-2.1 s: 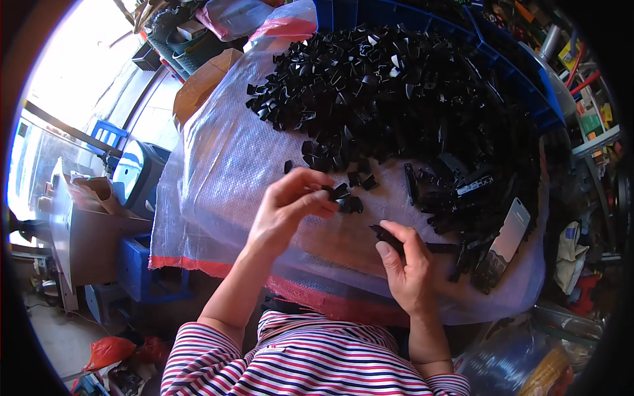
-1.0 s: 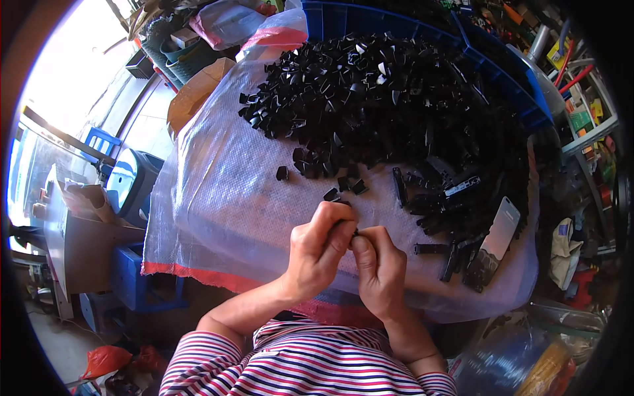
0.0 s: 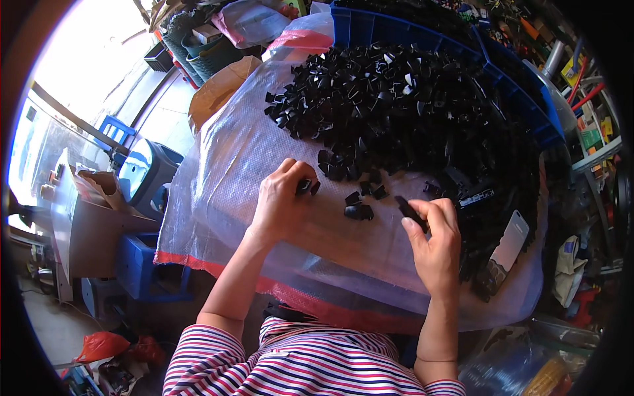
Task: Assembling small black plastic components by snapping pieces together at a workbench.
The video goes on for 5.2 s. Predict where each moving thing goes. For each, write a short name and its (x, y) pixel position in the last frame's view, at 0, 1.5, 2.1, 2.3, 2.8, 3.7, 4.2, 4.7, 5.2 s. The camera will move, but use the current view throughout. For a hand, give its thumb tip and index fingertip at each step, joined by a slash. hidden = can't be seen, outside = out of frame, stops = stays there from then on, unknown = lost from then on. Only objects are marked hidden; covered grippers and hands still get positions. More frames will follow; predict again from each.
long black plastic clip piece: (303, 186) (334, 211) (342, 231) (329, 218) (318, 176) (344, 210) (339, 204) (360, 228) (331, 211)
long black plastic clip piece: (412, 214) (388, 237) (374, 226) (354, 206) hidden hidden hidden hidden hidden
long black plastic clip piece: hidden hidden hidden hidden hidden (384, 253) (408, 246) (399, 238) (355, 200)
small black plastic cap: (315, 187) (369, 221) hidden hidden hidden hidden hidden hidden hidden
left hand: (309, 189)/(310, 178) (368, 208)/(372, 211) (371, 217)/(372, 213) (345, 201)/(361, 192) (315, 179)/(317, 166) (381, 222)/(384, 208) (372, 211)/(372, 204) (381, 224)/(381, 217) (324, 186)/(347, 171)
right hand: (412, 220)/(418, 203) (395, 244)/(394, 238) (378, 233)/(381, 232) (406, 206)/(405, 197) (439, 190)/(432, 173) (376, 262)/(382, 245) (403, 252)/(410, 234) (395, 242)/(399, 237) (421, 210)/(419, 190)

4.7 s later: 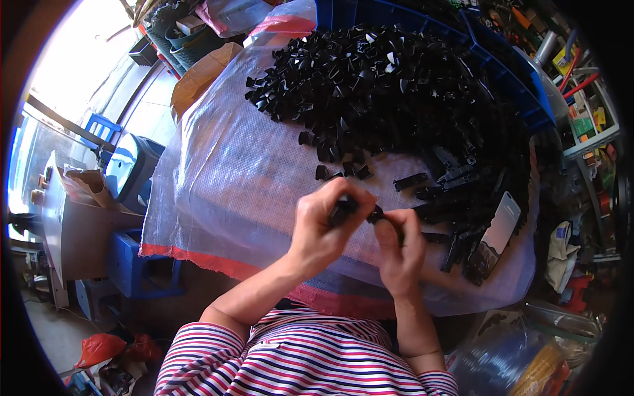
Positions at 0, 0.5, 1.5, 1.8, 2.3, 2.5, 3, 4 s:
long black plastic clip piece: (342, 210) (311, 194) (323, 189) (332, 194) (331, 191) (333, 199) (332, 198) hidden
long black plastic clip piece: (383, 220) (335, 182) hidden hidden hidden hidden hidden hidden
long black plastic clip piece: (410, 181) (410, 181) (379, 208) (391, 204) (387, 219) (388, 222) (355, 196) hidden
left hand: (364, 206)/(363, 198) (303, 168)/(327, 152) (350, 189)/(350, 173) (364, 195)/(363, 187) (366, 192)/(360, 183) (368, 204)/(363, 191) (333, 187)/(351, 170) (348, 201)/(357, 180)
right hand: (379, 223)/(384, 219) (406, 191)/(403, 170) (359, 211)/(373, 197) (379, 204)/(386, 192) (390, 225)/(391, 215) (385, 225)/(389, 215) (360, 216)/(375, 188) (523, 34)/(521, 35)

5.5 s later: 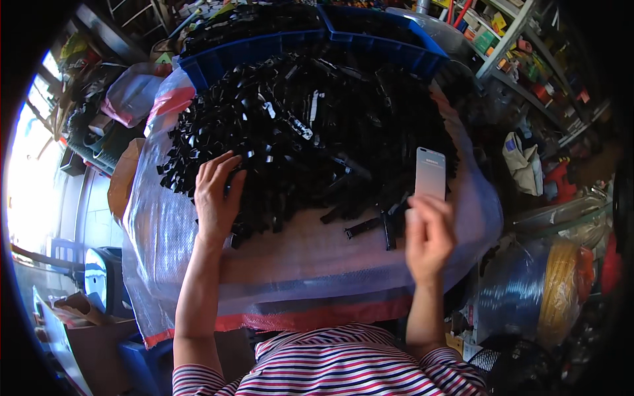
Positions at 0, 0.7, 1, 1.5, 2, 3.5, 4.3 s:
left hand: (239, 173)/(236, 157) (233, 170)/(234, 160) (232, 173)/(234, 163) (325, 210)/(342, 196) (314, 215)/(334, 205) (315, 216)/(334, 204) (266, 211)/(273, 198)
right hand: (415, 212)/(415, 201) (456, 181)/(452, 181) (377, 236)/(385, 213) (393, 233)/(394, 218) (442, 228)/(440, 224) (347, 227)/(356, 193) (389, 207)/(392, 193)

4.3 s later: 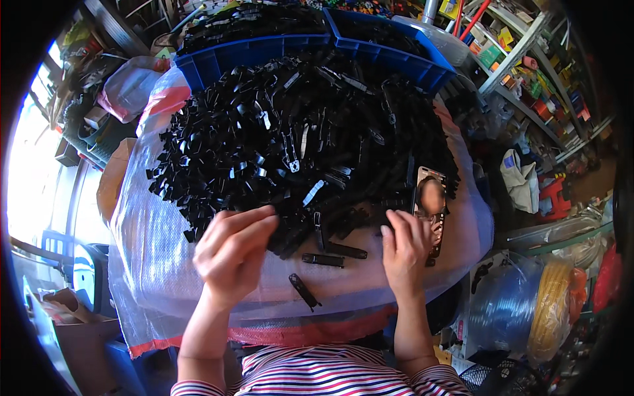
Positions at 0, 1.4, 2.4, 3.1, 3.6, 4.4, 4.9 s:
long black plastic clip piece: hidden (318, 248) (305, 270) (258, 269) (186, 237) (233, 259) (244, 248)
small black plastic cap: hidden (214, 252) (271, 260) hidden hidden hidden hidden
left hand: (259, 232)/(267, 220) (215, 261)/(206, 244) (260, 247)/(274, 254) (244, 265)/(254, 264) (192, 233)/(185, 224) (257, 271)/(255, 231) (259, 252)/(269, 245)
right hand: (387, 228)/(391, 214) (318, 260)/(326, 244) (307, 276)/(308, 264) (262, 271)/(271, 266) (256, 216)/(249, 205) (263, 283)/(254, 256) (280, 269)/(271, 259)

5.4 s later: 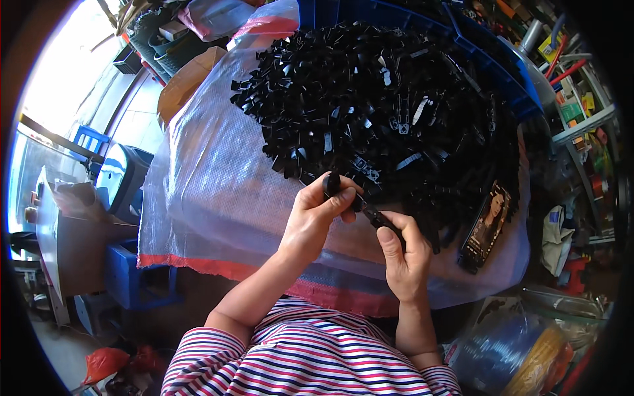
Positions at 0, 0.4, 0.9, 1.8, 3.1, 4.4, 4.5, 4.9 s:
long black plastic clip piece: (332, 185) (333, 198) (328, 214) (274, 180) (285, 184) (229, 171) (213, 156) (255, 150)
long black plastic clip piece: (383, 225) (376, 221) (359, 207) hidden hidden hidden hidden hidden
long black plastic clip piece: hidden hidden hidden (372, 202) (336, 199) (238, 162) hidden hidden
left hand: (349, 192)/(356, 191) (355, 199)/(357, 197) (349, 209)/(352, 190) (273, 178)/(283, 157) (315, 182)/(318, 176) (243, 167)/(252, 153) (245, 157)/(243, 147) (264, 146)/(264, 134)
right hand: (382, 227)/(384, 214) (380, 226)/(378, 220) (349, 213)/(357, 213) (366, 211)/(375, 187) (328, 207)/(339, 188) (378, 202)/(371, 180) (373, 202)/(367, 180) (365, 200)/(375, 190)

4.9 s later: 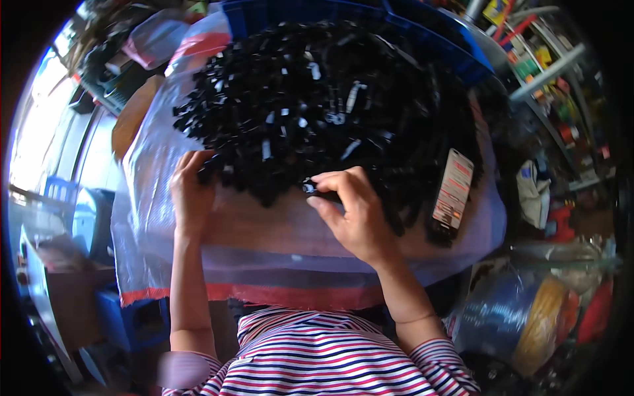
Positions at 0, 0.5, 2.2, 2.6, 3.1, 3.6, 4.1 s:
long black plastic clip piece: (206, 170) (196, 167) (230, 190) (227, 193) (233, 196) (231, 195) (229, 192)
long black plastic clip piece: (319, 191) (319, 208) (289, 190) (289, 208) (311, 210) (301, 222) (327, 215)
small black plastic cap: hidden hidden (259, 184) (268, 193) (275, 195) (269, 205) (267, 202)
left hand: (214, 164)/(212, 153) (209, 159)/(205, 151) (255, 188)/(257, 174) (256, 190)/(254, 178) (260, 199)/(261, 184) (260, 195)/(257, 188) (258, 189)/(258, 184)
right hand: (317, 199)/(324, 187) (309, 220)/(319, 197) (272, 187)/(279, 176) (268, 205)/(274, 189) (273, 211)/(284, 197) (267, 218)/(278, 195) (287, 222)/(300, 201)

